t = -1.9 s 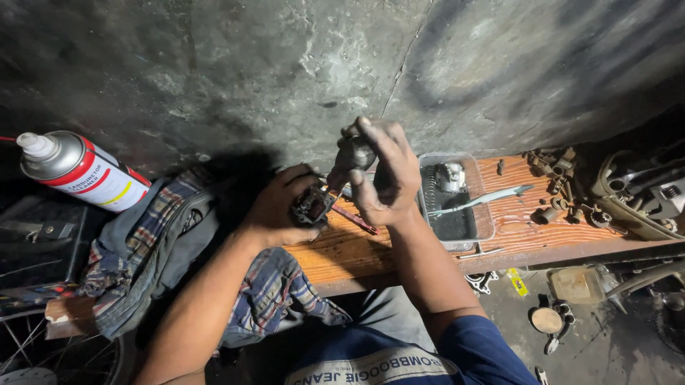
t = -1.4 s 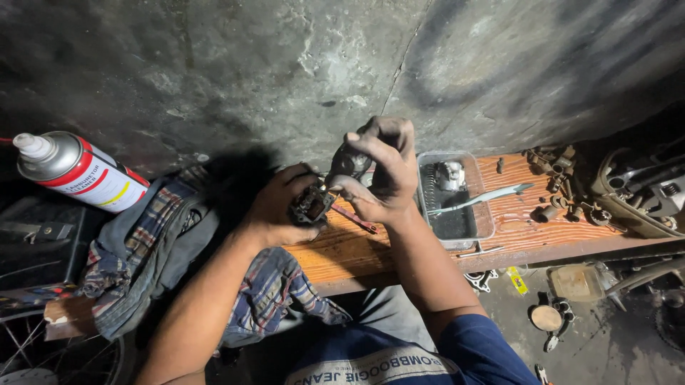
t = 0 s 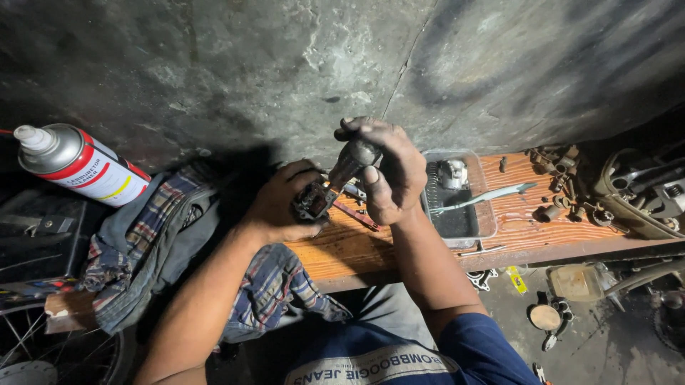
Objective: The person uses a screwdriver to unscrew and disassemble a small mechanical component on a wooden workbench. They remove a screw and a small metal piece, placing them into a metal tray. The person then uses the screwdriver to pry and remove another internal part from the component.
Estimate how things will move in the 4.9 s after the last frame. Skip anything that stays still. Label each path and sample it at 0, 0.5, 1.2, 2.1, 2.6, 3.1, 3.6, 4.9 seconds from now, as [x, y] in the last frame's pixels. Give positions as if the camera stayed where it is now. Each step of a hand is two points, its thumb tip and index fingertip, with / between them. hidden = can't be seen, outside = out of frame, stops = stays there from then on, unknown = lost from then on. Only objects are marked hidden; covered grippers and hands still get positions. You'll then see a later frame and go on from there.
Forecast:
right hand: [369, 174]/[364, 131] [337, 180]/[361, 136] [347, 183]/[362, 138] [370, 181]/[350, 131] [336, 186]/[354, 130] [344, 187]/[358, 130] [360, 179]/[353, 125] [356, 171]/[364, 121]

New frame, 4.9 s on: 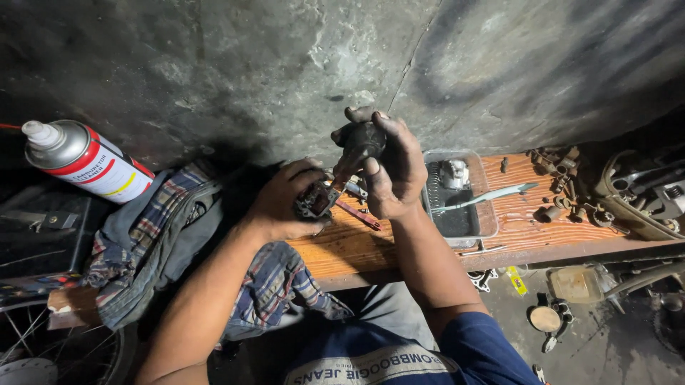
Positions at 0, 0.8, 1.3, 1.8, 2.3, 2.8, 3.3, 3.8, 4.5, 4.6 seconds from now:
screwdriver with dark reddish handle: [353, 156] [355, 156] [363, 152] [378, 158] [416, 171] [433, 178] [442, 176] [487, 183] stops
right hand: [360, 168]/[368, 118] [362, 166]/[371, 122] [375, 163]/[386, 118] [390, 166]/[405, 121] [429, 174]/[450, 130] [447, 181]/[471, 140] [467, 178]/[489, 139] [514, 180]/[548, 150] [508, 169]/[534, 146] [508, 167]/[533, 144]

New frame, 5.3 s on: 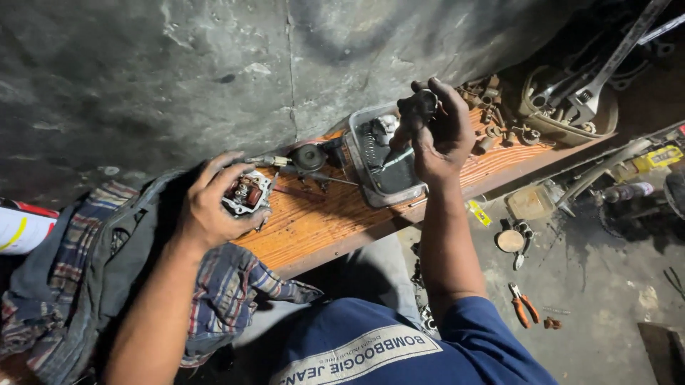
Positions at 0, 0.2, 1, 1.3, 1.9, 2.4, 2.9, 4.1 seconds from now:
screwdriver with dark reddish handle: [409, 124] [410, 126] [417, 122] [418, 122] [386, 132] [288, 158] [261, 176] [253, 241]
left hand: [266, 212]/[249, 169] [269, 211]/[251, 169] [268, 210]/[249, 169] [267, 212]/[249, 170] [269, 212]/[250, 168] [267, 216]/[251, 168] [264, 216]/[242, 169] [243, 209]/[235, 169]
right hand: [417, 116]/[439, 83] [411, 118]/[434, 85] [408, 121]/[434, 87] [407, 124]/[438, 90] [403, 133]/[437, 94] [320, 159]/[340, 119] [272, 154]/[278, 116] [283, 185]/[288, 171]

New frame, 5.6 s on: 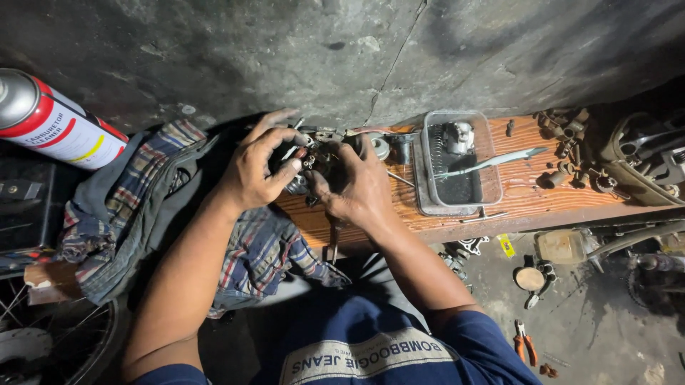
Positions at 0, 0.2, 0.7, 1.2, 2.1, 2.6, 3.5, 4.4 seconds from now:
left hand: [299, 160]/[303, 141] [299, 161]/[301, 141] [298, 158]/[300, 141] [299, 157]/[298, 141] [295, 156]/[291, 150] [294, 158]/[293, 149] [296, 154]/[293, 146] [302, 158]/[299, 146]
right hand: [315, 182]/[327, 149] [317, 181]/[329, 151] [313, 174]/[330, 149] [318, 182]/[326, 149] [318, 177]/[327, 145] [317, 174]/[325, 147] [320, 162]/[325, 150] [321, 160]/[330, 150]

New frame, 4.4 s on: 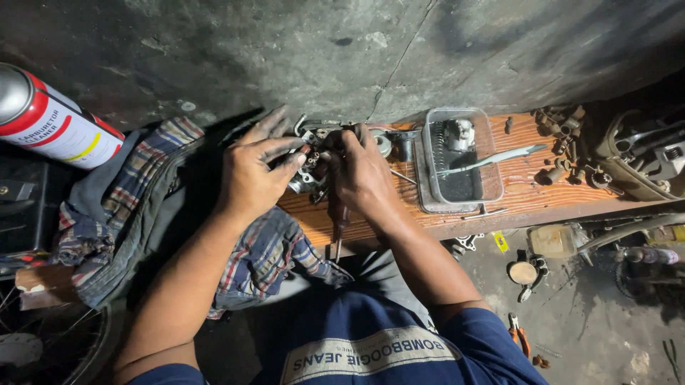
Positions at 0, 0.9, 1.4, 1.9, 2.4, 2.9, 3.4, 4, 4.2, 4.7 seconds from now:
left hand: [305, 157]/[303, 144] [299, 156]/[305, 141] [325, 186]/[302, 134] [320, 193]/[299, 130] [317, 193]/[302, 129] [318, 195]/[306, 135] [317, 193]/[306, 133] [318, 185]/[304, 140] [317, 185]/[301, 140] [317, 179]/[302, 137]
right hand: [324, 158]/[333, 148] [323, 156]/[332, 147] [328, 159]/[337, 147] [334, 163]/[337, 152] [346, 157]/[349, 144] [352, 153]/[352, 142] [336, 174]/[340, 153] [332, 171]/[338, 152] [334, 174]/[335, 151] [333, 177]/[334, 151]

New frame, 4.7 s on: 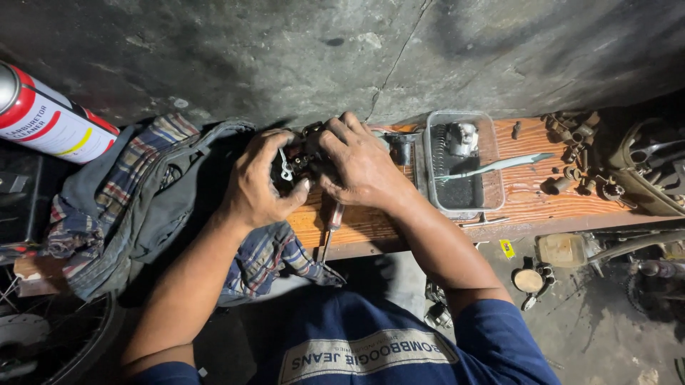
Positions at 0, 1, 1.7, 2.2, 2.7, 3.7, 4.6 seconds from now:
right hand: [325, 181]/[326, 154] [323, 168]/[329, 152] [322, 171]/[318, 134] [318, 173]/[317, 146] [319, 170]/[318, 147] [319, 171]/[319, 145] [322, 168]/[320, 154]

